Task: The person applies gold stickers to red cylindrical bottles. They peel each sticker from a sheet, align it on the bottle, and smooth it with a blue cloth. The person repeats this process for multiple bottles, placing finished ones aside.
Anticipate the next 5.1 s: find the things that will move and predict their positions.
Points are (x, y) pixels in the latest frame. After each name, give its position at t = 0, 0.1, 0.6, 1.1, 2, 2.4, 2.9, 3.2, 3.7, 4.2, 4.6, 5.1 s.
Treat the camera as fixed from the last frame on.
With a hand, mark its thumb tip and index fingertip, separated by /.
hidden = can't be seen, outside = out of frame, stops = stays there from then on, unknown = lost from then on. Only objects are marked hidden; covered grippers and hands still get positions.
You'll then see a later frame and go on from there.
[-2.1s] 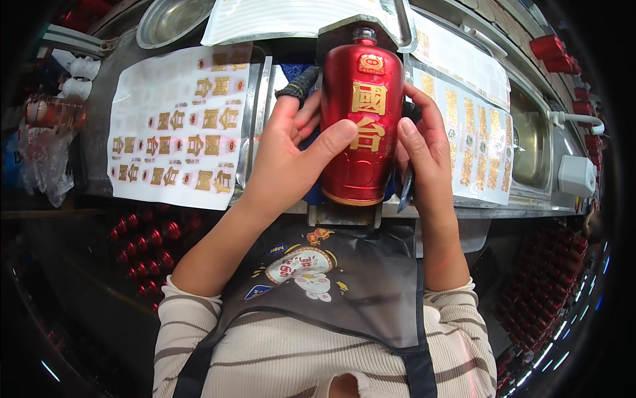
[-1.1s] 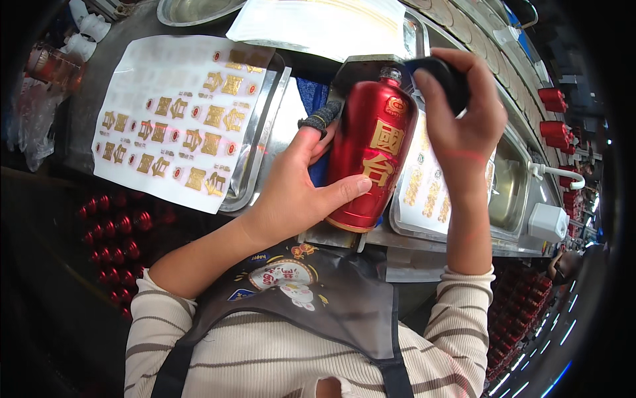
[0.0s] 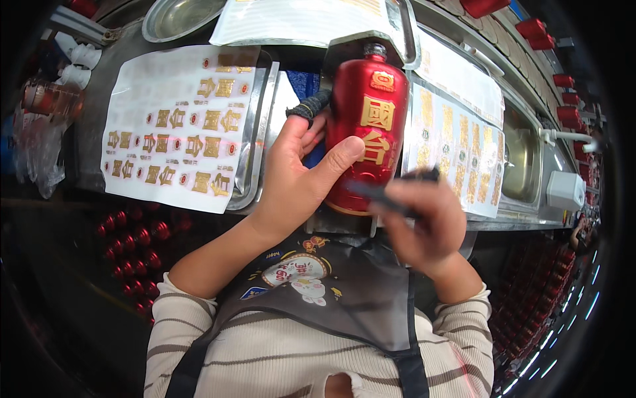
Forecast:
dark blue scraper card: (383, 197) (415, 162) (420, 151) (413, 161) (398, 176) (398, 172) (377, 99) (375, 207) (412, 152) (452, 173) (489, 206) (492, 213)
left hand: (355, 141)/(337, 111) (356, 144)/(335, 115) (361, 175)/(354, 142) (344, 186)/(342, 149) (365, 125)/(322, 112) (370, 87)/(343, 91) (351, 215)/(344, 188) (308, 147)/(311, 122) (356, 143)/(334, 95) (361, 142)/(334, 103) (283, 122)/(274, 96) (273, 125)/(270, 103)
right hand: (382, 198)/(392, 181) (406, 156)/(429, 144) (427, 142)/(435, 130) (405, 150)/(425, 137) (387, 167)/(408, 149) (390, 161)/(409, 145) (396, 112)/(380, 101) (384, 207)/(376, 198) (408, 143)/(420, 137) (456, 157)/(456, 153) (489, 176)/(489, 178) (494, 182)/(494, 187)

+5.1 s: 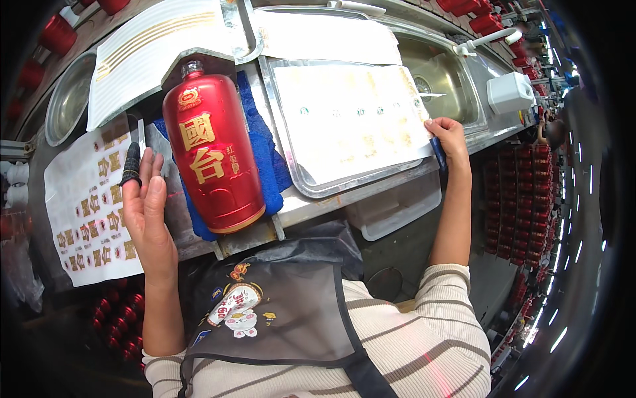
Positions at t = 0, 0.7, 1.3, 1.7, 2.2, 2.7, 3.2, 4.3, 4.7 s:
dark blue scraper card: (438, 152) (446, 120) (461, 57) (365, 198) (330, 203) (323, 201) (321, 200) (302, 213) (303, 214)
gold band sticker with green emblem: (417, 103) (427, 95) (365, 95) (227, 225) (223, 198) (224, 197) (224, 197) (229, 195) (230, 194)
left hand: (149, 179)/(149, 158) (136, 188)/(136, 164) (285, 106)/(320, 41) (189, 223)/(178, 188) (192, 193)/(181, 183) (194, 187)/(184, 179) (196, 189)/(184, 184) (214, 188)/(195, 142) (211, 188)/(197, 146)
right hand: (426, 122)/(428, 127) (434, 107)/(440, 105) (421, 79)/(428, 73) (308, 183)/(318, 178) (278, 168)/(282, 167) (273, 167)/(275, 166) (270, 167)/(274, 167) (256, 173)/(269, 131) (257, 168)/(269, 130)

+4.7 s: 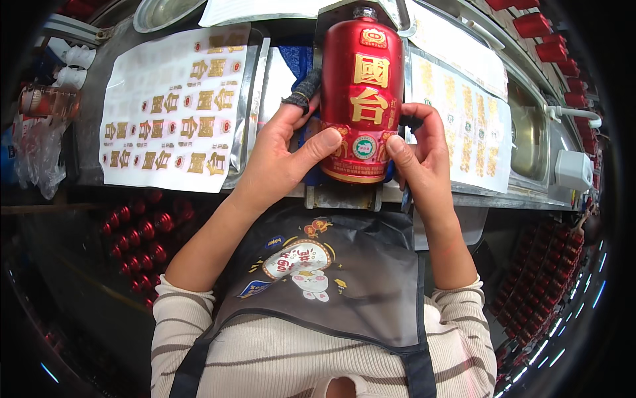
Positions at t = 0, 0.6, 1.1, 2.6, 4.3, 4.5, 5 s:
dark blue scraper card: (406, 197) (402, 198) (409, 200) (410, 193) (406, 215) (411, 210) (398, 186)
left hand: (341, 134)/(326, 89) (336, 128)/(326, 86) (333, 135)/(327, 98) (334, 128)/(332, 102) (340, 160)/(323, 104) (334, 152)/(317, 99) (339, 157)/(322, 98)
right hand: (387, 137)/(401, 107) (382, 135)/(401, 108) (391, 140)/(401, 110) (399, 126)/(397, 107) (378, 162)/(397, 115) (391, 157)/(397, 112) (380, 156)/(395, 111)

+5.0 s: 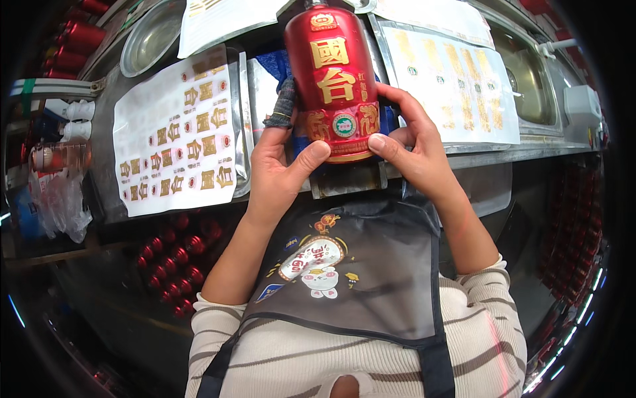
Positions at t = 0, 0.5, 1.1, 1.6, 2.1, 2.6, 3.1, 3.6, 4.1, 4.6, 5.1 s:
dark blue scraper card: (393, 160) (364, 135) (399, 140) (406, 123) (394, 124) (388, 204) (415, 130) (387, 144) (333, 176) (384, 117) (403, 122)
gold band sticker with green emblem: (344, 126) (337, 128) (348, 124) (349, 122) (354, 120) (368, 108) (366, 119) (355, 122) stops
left hand: (328, 145)/(302, 95) (328, 143)/(305, 94) (344, 117)/(324, 105) (363, 174)/(339, 151) (336, 178)/(308, 170) (363, 156)/(305, 79) (355, 125)/(311, 75) (344, 115)/(326, 99) (272, 131)/(265, 78) (360, 163)/(350, 89) (349, 156)/(337, 118)
right hand: (371, 134)/(376, 88) (372, 131)/(381, 98) (402, 119)/(414, 103) (398, 123)/(411, 107) (384, 113)/(394, 95) (385, 193)/(359, 148) (410, 128)/(429, 103) (376, 144)/(379, 126) (345, 185)/(314, 181) (380, 123)/(385, 98) (400, 118)/(412, 101)

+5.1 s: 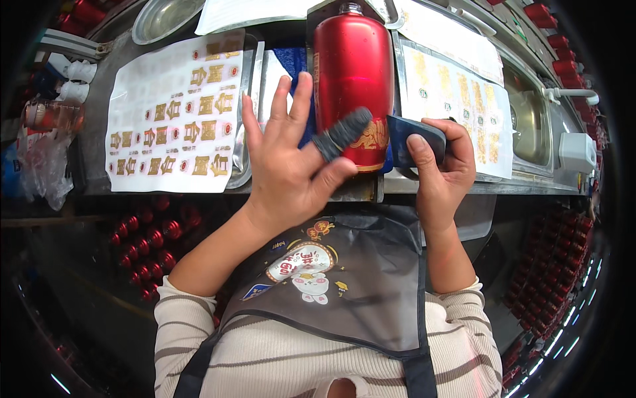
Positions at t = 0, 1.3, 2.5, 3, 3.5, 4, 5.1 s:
dark blue scraper card: (414, 142) (426, 115) (410, 185) (406, 187) (402, 192) (396, 149) (411, 155)
gold band sticker with green emblem: (371, 134) (368, 131) (351, 133) (351, 132) (349, 132) (329, 134) (342, 131)
left hand: (357, 166)/(350, 126) (363, 163)/(354, 87) (354, 177)/(308, 88) (360, 136)/(316, 107) (361, 136)/(321, 105) (346, 164)/(309, 92) (344, 165)/(315, 98)
right hand: (412, 137)/(426, 124) (400, 129)/(416, 113) (402, 127)/(398, 133) (385, 119)/(389, 128) (378, 127)/(386, 129) (387, 138)/(396, 113) (413, 136)/(426, 128)

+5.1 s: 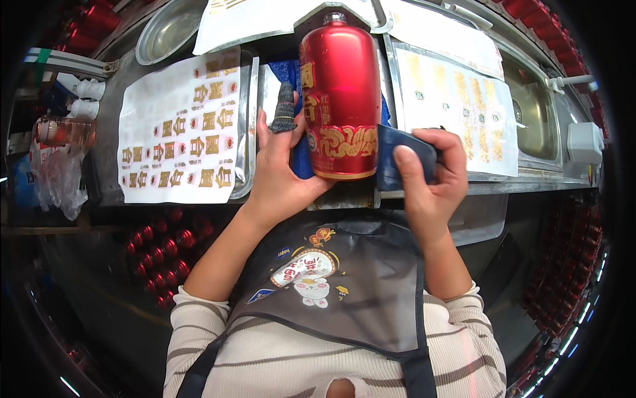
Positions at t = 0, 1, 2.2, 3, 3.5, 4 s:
red bottle with gold characters: (341, 99) (343, 100) (342, 100) (334, 100) (346, 133) (153, 255)
dark blue scraper card: (404, 159) (398, 178) (391, 173) (427, 191) (363, 176) (264, 157)
gold band sticker with green emblem: (336, 140) (355, 139) (366, 142) (343, 145) (378, 152) hidden
left hand: (341, 173)/(308, 109) (346, 168)/(330, 105) (352, 185)/(334, 121) (273, 64)/(273, 65) (313, 30)/(313, 38) (144, 249)/(138, 253)
right hand: (405, 139)/(418, 130) (377, 180)/(381, 170) (384, 171)/(400, 149) (410, 148)/(412, 129) (353, 192)/(383, 99) (240, 187)/(191, 124)

